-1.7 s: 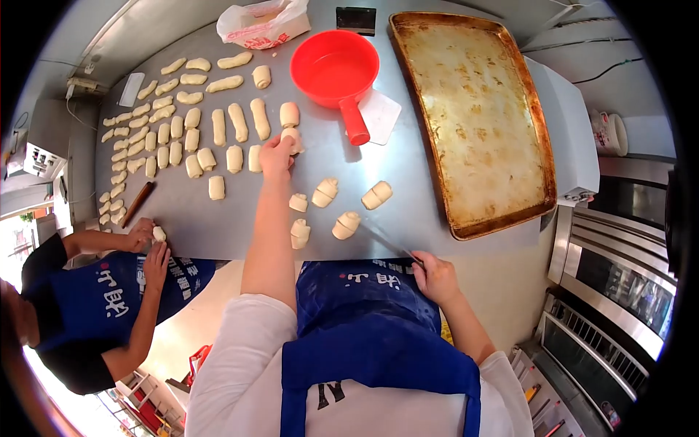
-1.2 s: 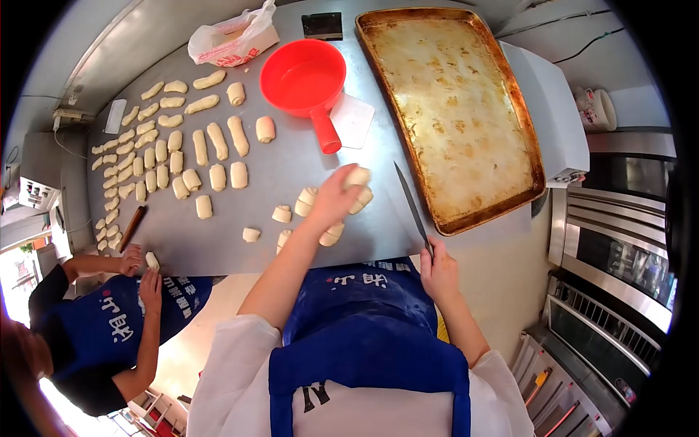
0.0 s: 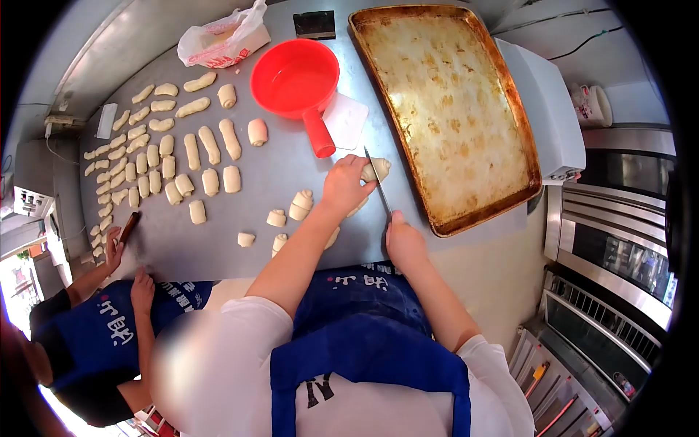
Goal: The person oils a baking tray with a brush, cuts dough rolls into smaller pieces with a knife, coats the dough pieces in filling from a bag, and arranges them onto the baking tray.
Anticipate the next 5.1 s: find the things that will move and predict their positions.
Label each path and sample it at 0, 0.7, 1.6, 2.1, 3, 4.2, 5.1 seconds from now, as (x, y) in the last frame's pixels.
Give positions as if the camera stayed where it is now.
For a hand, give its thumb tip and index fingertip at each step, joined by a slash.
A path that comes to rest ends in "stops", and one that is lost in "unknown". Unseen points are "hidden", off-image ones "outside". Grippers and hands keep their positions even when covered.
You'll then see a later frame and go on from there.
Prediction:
kitchen knife: (380, 191) (410, 207) (218, 263) (209, 270) (210, 256) (345, 119) (345, 119)
red plastic ladle bowl: (295, 81) (295, 81) (295, 81) (295, 81) (295, 81) (298, 59) (294, 60)
plastic bag-lined box of filling: (224, 39) (224, 39) (224, 39) (224, 39) (224, 39) (224, 39) (205, 63)
scored dough roll: (147, 273) (147, 273) (181, 277) (184, 275) (202, 260) (214, 252) (214, 252)
left hand: (373, 180)/(368, 162) (338, 195)/(319, 160) (218, 260)/(193, 245) (215, 266)/(201, 258) (221, 263)/(204, 254) (300, 93)/(302, 88) (173, 94)/(167, 68)
right hand: (391, 224)/(395, 221) (412, 234)/(416, 218) (257, 279)/(252, 267) (239, 282)/(239, 273) (238, 267)/(231, 247) (293, 18)/(292, 11) (221, 25)/(223, 22)

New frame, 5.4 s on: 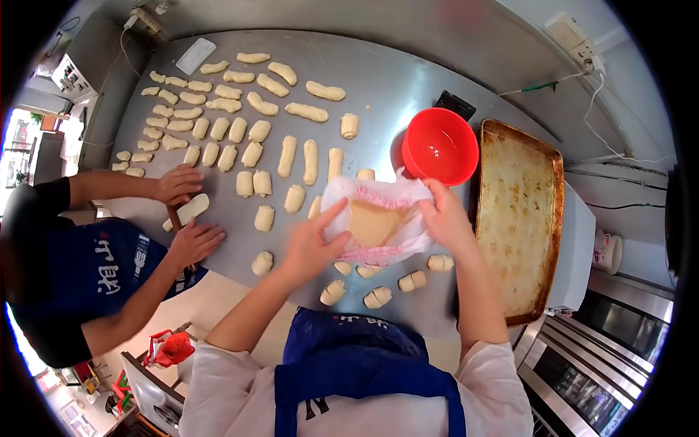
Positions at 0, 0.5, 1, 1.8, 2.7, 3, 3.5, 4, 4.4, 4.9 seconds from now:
plastic bag-lined box of filling: (376, 222) (391, 229) (393, 216) stops
rolled dough piece: (418, 279) (418, 279) (418, 279) (420, 285) (448, 269) (475, 178) (439, 134) (440, 131) (455, 143) (418, 246)
rolled dough piece: (406, 284) (406, 284) (406, 284) (409, 284) (407, 265) (398, 238) (400, 215) (393, 231) (394, 231) (399, 242)
left hand: (345, 237)/(343, 200) (378, 252)/(387, 229) (362, 243)/(368, 224) (405, 294)/(412, 279) (410, 274)/(409, 256) (395, 242)/(397, 228) (397, 216)/(400, 202) (391, 235)/(394, 220) (383, 231)/(392, 218) (390, 241)/(398, 228)
right hand: (419, 202)/(416, 185) (414, 234)/(412, 215) (396, 232)/(394, 224) (419, 293)/(421, 282) (447, 279)/(450, 260) (478, 185)/(483, 163) (441, 134)/(440, 131) (443, 128)/(441, 125) (455, 145)/(458, 132) (418, 259)/(417, 239)

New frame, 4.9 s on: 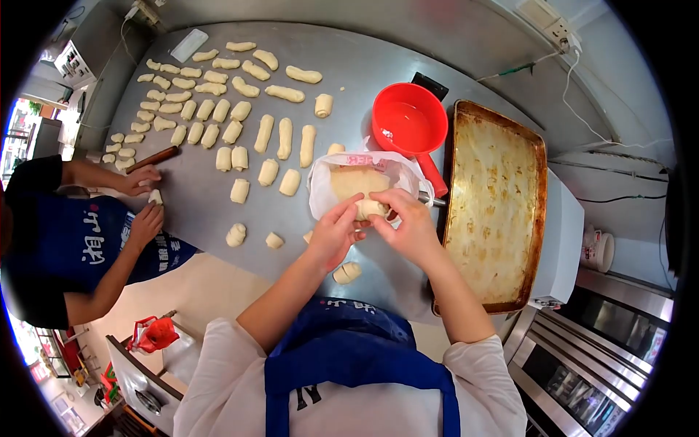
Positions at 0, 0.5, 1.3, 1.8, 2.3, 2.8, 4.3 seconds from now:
rolled dough piece: (417, 240) (417, 240) (417, 240) (417, 240) (417, 240) (412, 241) (418, 217)
rolled dough piece: (406, 239) (406, 239) (406, 239) (406, 239) (406, 239) (405, 242) (372, 224)
rolled dough piece: (377, 208) (369, 184) (462, 291) (459, 301) (458, 299) hidden hidden
rolled dough piece: (363, 209) (353, 188) (402, 259) (458, 281) stops
left hand: (351, 204)/(361, 194) (354, 198)/(355, 178) (401, 254)/(409, 252) (459, 287)/(467, 278) (458, 287)/(477, 268) (410, 254)/(415, 233) (378, 227)/(376, 209)
right hand: (374, 218)/(373, 197) (371, 192)/(368, 181) (466, 293)/(466, 282) (449, 304)/(459, 297) (446, 302)/(458, 289) (419, 249)/(421, 237) (418, 224)/(426, 211)

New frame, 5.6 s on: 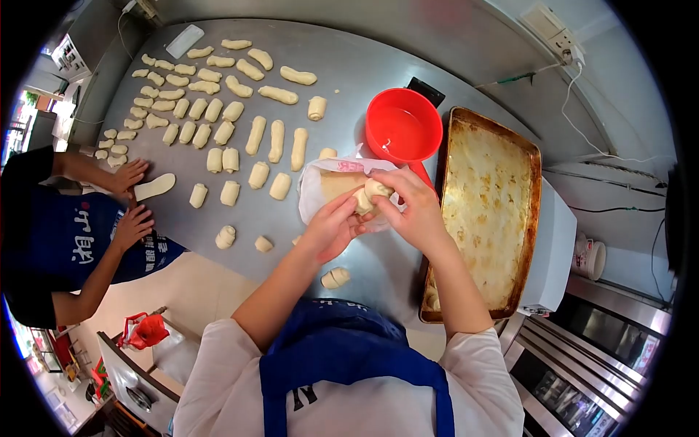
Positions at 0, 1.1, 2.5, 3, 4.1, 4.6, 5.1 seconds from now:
rolled dough piece: (378, 189) (391, 204) (468, 301) (462, 302) stops
rolled dough piece: (363, 201) (350, 198) (451, 301) (445, 302) stops
rolled dough piece: (341, 275) (341, 275) (341, 275) (339, 278) (373, 258) (407, 126) (407, 116)
rolled dough piece: (330, 281) (330, 281) (330, 281) (330, 281) (343, 253) (330, 198) (345, 198)
left hand: (351, 198)/(368, 189) (340, 197)/(349, 189) (453, 314)/(470, 298) (339, 291)/(331, 271) (344, 266)/(343, 248) (315, 196)/(324, 193) (332, 195)/(344, 187)
right hand: (377, 202)/(376, 178) (402, 205)/(392, 193) (472, 309)/(484, 297) (345, 287)/(334, 269) (368, 273)/(372, 253) (408, 128)/(410, 112) (407, 118)/(408, 107)

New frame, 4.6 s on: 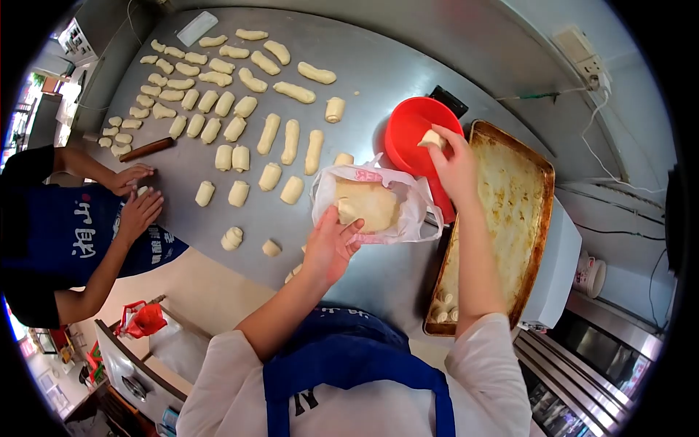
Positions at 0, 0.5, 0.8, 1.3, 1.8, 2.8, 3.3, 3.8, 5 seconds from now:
rolled dough piece: (431, 140) (430, 127) (414, 167) (378, 240) (379, 191) (481, 263) (509, 319) (501, 319) (496, 319)
rolled dough piece: (346, 210) (361, 210) (375, 201) (364, 251) (352, 194) (411, 264) (471, 296) (491, 320) (484, 318)
left hand: (331, 208)/(340, 205) (349, 208)/(361, 199) (361, 197)/(377, 188) (357, 246)/(367, 241) (360, 207)/(364, 192) (412, 260)/(409, 270) (476, 304)/(478, 286) (488, 325)/(498, 317) (413, 327)/(426, 322)
right hand: (434, 144)/(436, 127) (431, 130)/(432, 119) (417, 177)/(413, 157) (380, 248)/(380, 230) (380, 200)/(383, 183) (490, 276)/(480, 264) (515, 326)/(515, 319) (502, 324)/(512, 316) (444, 343)/(457, 328)

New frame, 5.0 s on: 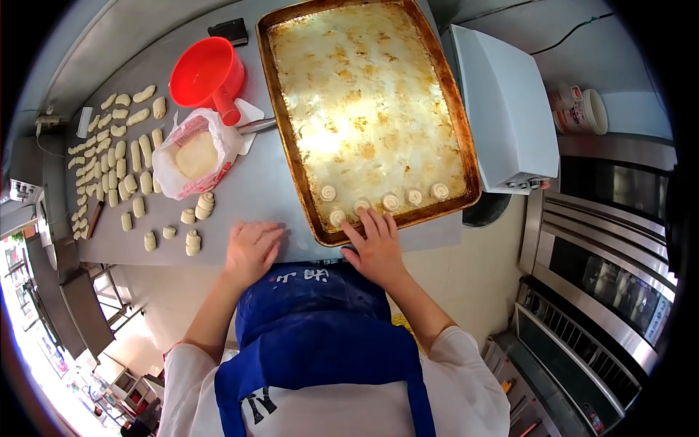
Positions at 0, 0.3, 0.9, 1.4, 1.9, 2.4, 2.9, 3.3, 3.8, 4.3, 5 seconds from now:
rolled dough piece: (206, 201) (206, 201) (206, 201) (205, 209) (204, 221) (181, 168) (224, 71) (201, 63) (161, 130) (181, 75) (210, 133)
rolled dough piece: (202, 211) (202, 211) (202, 211) (199, 216) (197, 230) (177, 208) (173, 178) (172, 157) (173, 143) (164, 148) (181, 160)
left hand: (273, 243)/(278, 231) (276, 247)/(281, 236) (239, 250)/(234, 234) (205, 223)/(190, 208) (195, 244)/(182, 221) (167, 211)/(169, 201) (158, 184)/(165, 171) (152, 164)/(164, 151) (155, 148)/(165, 138) (154, 152)/(154, 139) (160, 166)/(172, 155)
right hand: (345, 250)/(346, 223) (367, 232)/(376, 208) (349, 204)/(352, 182) (201, 212)/(187, 203) (191, 236)/(181, 214) (163, 181)/(160, 164) (214, 72)/(210, 67) (187, 69)/(184, 59) (146, 140)/(140, 130) (166, 84)/(163, 73) (195, 132)/(200, 123)

